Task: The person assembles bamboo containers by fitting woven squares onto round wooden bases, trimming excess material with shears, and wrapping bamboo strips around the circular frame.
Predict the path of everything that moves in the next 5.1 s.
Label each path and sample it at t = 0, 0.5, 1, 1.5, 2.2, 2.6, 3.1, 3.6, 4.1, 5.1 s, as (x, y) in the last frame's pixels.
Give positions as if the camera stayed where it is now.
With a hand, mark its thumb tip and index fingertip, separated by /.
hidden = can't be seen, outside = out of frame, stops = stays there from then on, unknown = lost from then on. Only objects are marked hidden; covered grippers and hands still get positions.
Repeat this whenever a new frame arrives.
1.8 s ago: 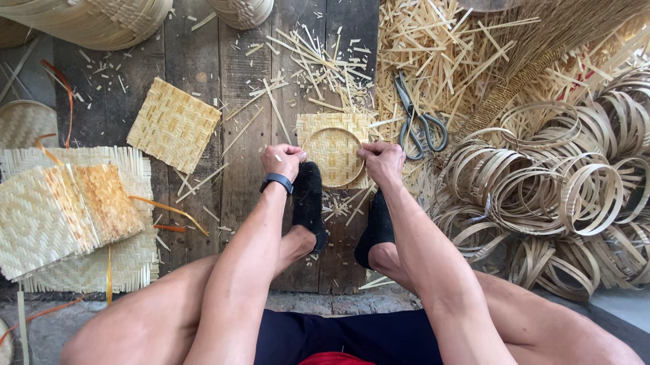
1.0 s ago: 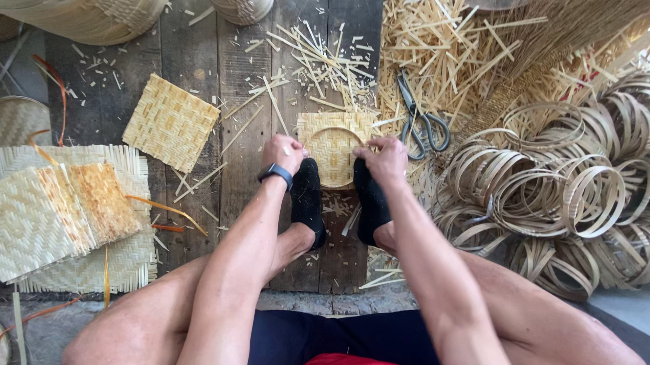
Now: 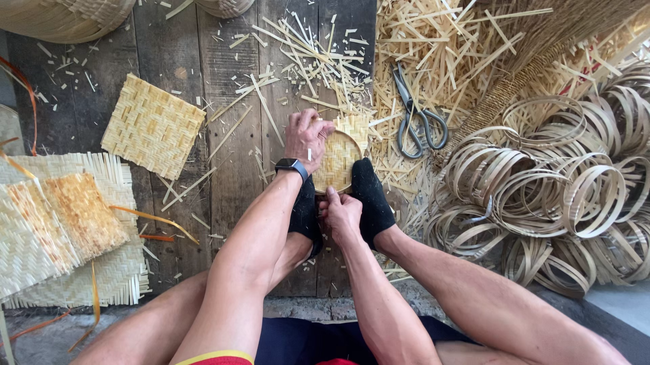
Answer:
woven bamboo square shaped into a round tray: (338, 154) (340, 154) (334, 152) (332, 149) (331, 153) (331, 157) (328, 157) (334, 154) (354, 148) (349, 147)
bamboo rim ring: (335, 162) (334, 160) (331, 158) (331, 153) (330, 156) (332, 159) (328, 158) (334, 156) (352, 150) (349, 147)
metal shears: (414, 115) (414, 115) (414, 115) (414, 115) (414, 115) (414, 115) (414, 115) (414, 115) (414, 115) (414, 161)
left hand: (333, 130)/(330, 128) (331, 126)/(329, 127) (331, 126)/(332, 123) (330, 115)/(325, 123) (328, 117)/(315, 109) (303, 140)/(301, 147) (299, 143)/(298, 152) (313, 148)/(311, 140) (341, 175)/(347, 176) (350, 167)/(351, 131)
right hand: (329, 189)/(324, 202) (324, 187)/(324, 196) (351, 144)/(353, 143) (338, 115)/(347, 122) (333, 105)/(335, 110) (306, 123)/(324, 123) (302, 124)/(321, 123) (358, 91)/(361, 98) (429, 154)/(439, 150) (401, 169)/(415, 181)

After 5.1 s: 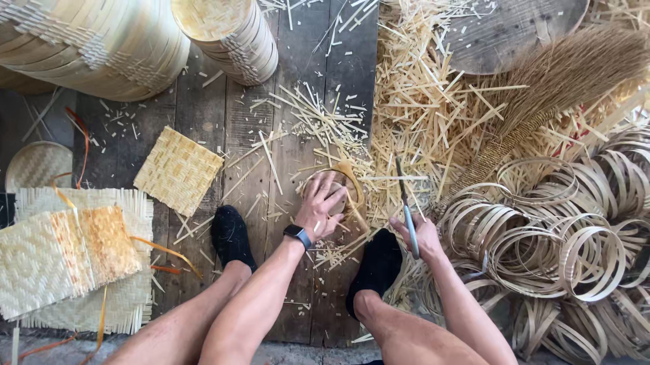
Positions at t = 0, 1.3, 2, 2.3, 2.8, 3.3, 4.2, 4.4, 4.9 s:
round wooden base: (327, 193) (337, 194) (340, 199) (338, 202) stops
metal shears: (407, 211) (388, 196) (390, 196) (381, 194) stops
right hand: (390, 218)/(406, 231) (390, 210)/(414, 195) (403, 204)/(416, 202) (387, 208)/(410, 195) (403, 201)/(410, 195) (396, 204)/(409, 198) (391, 204)/(406, 193) (399, 203)/(412, 195) (393, 207)/(414, 194)

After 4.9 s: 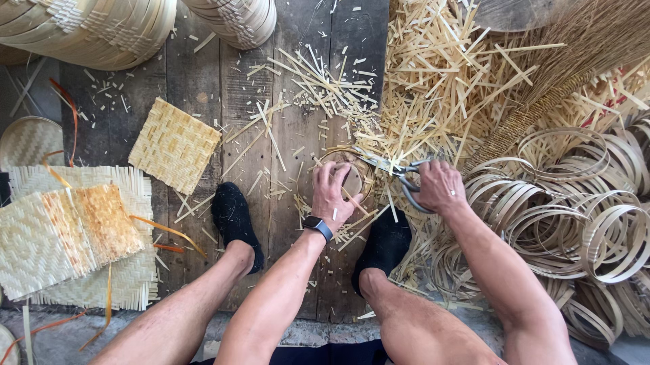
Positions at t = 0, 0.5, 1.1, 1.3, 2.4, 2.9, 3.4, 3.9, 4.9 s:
woven bamboo square shaped into a round tray: (345, 176) (345, 178) (353, 194) (355, 198) (354, 197) (344, 187) (355, 178) (358, 171) (281, 171)
bamboo rim ring: (345, 176) (345, 178) (353, 194) (356, 197) (354, 197) (344, 187) (355, 179) (358, 171) (280, 172)
round wooden base: (344, 179) (343, 182) (352, 198) (354, 202) (354, 196) (344, 185) (363, 184) (362, 176) (354, 189)
metal shears: (398, 170) (415, 158) (416, 148) stops
left hand: (359, 197)/(349, 166) (351, 192)/(345, 161) (360, 169)/(354, 164) (358, 169)/(355, 166) (329, 189)/(325, 183) (334, 204)/(337, 199) (342, 186)/(338, 169) (338, 161)/(343, 153) (250, 151)/(255, 166)
right hand: (406, 185)/(429, 172) (418, 176)/(438, 177) (373, 178)/(373, 173) (375, 180)/(374, 172) (377, 186)/(382, 186) (364, 196)/(364, 204) (346, 205)/(378, 163) (343, 183)/(372, 165) (365, 210)/(371, 188)

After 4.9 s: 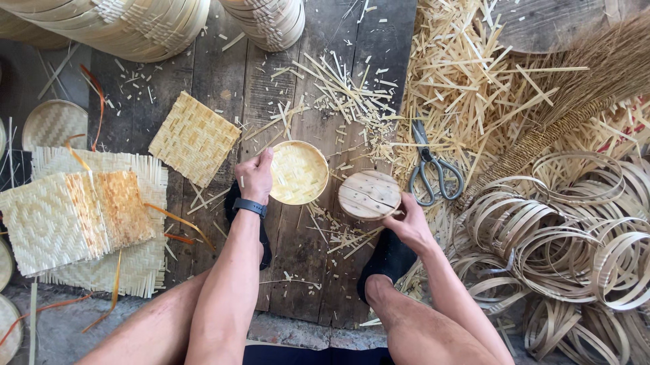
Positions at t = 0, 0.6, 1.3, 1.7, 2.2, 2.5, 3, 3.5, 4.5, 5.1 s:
woven bamboo square shaped into a round tray: (297, 172) (338, 183) (342, 101) outside outside outside outside stops
bamboo rim ring: (297, 172) (338, 183) (342, 101) outside outside outside hidden hidden hidden hidden
round wooden base: (369, 195) (355, 189) (340, 183) stops
woven bamboo square: (194, 139) (194, 139) (194, 139) (194, 139) (194, 139) (194, 139) (191, 126) (207, 127) (214, 129) (204, 130)
left hand: (270, 150)/(273, 165) (327, 151)/(326, 149) (334, 140)/(344, 131) outside outside outside (219, 156)/(199, 138) (225, 149)/(225, 139) (242, 162)/(221, 140) (207, 153)/(202, 147)
right hand: (380, 216)/(387, 195) (376, 199)/(376, 192) (377, 209)/(378, 207) (377, 207)/(378, 204) (375, 205)/(378, 203) (375, 206)/(378, 204) (374, 205)/(377, 203) stops

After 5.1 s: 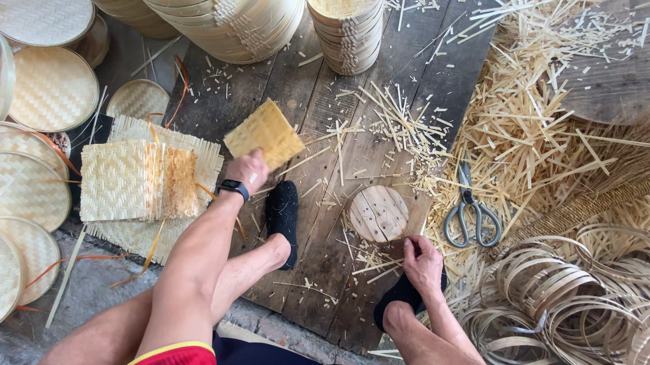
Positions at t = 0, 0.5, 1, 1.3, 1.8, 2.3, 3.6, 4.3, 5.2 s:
woven bamboo square: (264, 138) (263, 149) (369, 195) (388, 218) (383, 212) (386, 207) (381, 206) (396, 208) (396, 208)
pale bamboo strip ring: hidden hidden hidden hidden hidden hidden hidden (525, 197) (467, 236)
left hand: (259, 158)/(256, 152) (256, 165)/(254, 160) (354, 215)/(365, 212) (370, 245)/(368, 218) (355, 210)/(348, 208) (358, 205)/(350, 205) (363, 202)/(343, 185) (471, 221)/(470, 203) (447, 230)/(458, 229)
right hand: (407, 240)/(409, 238) (405, 238)/(408, 237) (429, 230)/(415, 229) (410, 229)/(413, 226) (407, 219)/(415, 214) (385, 235)/(391, 214) (555, 242)/(573, 228) (564, 221)/(555, 215) (473, 232)/(493, 222)

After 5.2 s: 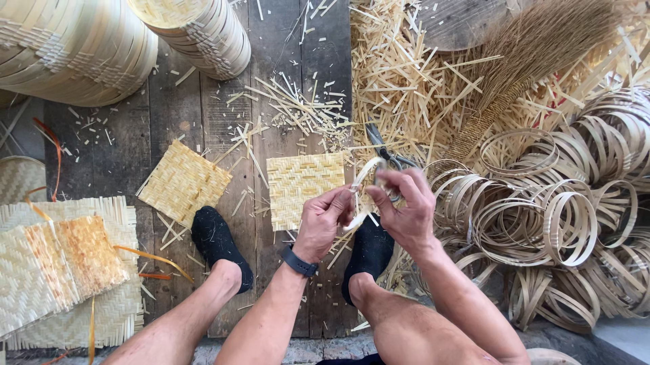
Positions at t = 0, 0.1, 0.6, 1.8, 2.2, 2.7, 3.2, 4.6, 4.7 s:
pale bamboo strip ring: (366, 193) (361, 200) (353, 245) (317, 213) (315, 218) (325, 187) (594, 221) (373, 195) (379, 202)
left hand: (348, 194)/(360, 189) (345, 194)/(357, 191) (319, 168)/(329, 211) (295, 187)/(306, 205) (288, 197)/(299, 215) (287, 172)/(296, 169) (295, 178)/(298, 171) (323, 169)/(341, 169) (331, 177)/(348, 177)
right hand: (366, 188)/(379, 172) (365, 197)/(373, 178) (345, 210)/(337, 198) (356, 173)/(359, 201) (350, 186)/(359, 214) (347, 188)/(350, 190) (581, 200)/(588, 207) (536, 207)/(559, 203) (499, 205)/(518, 183)

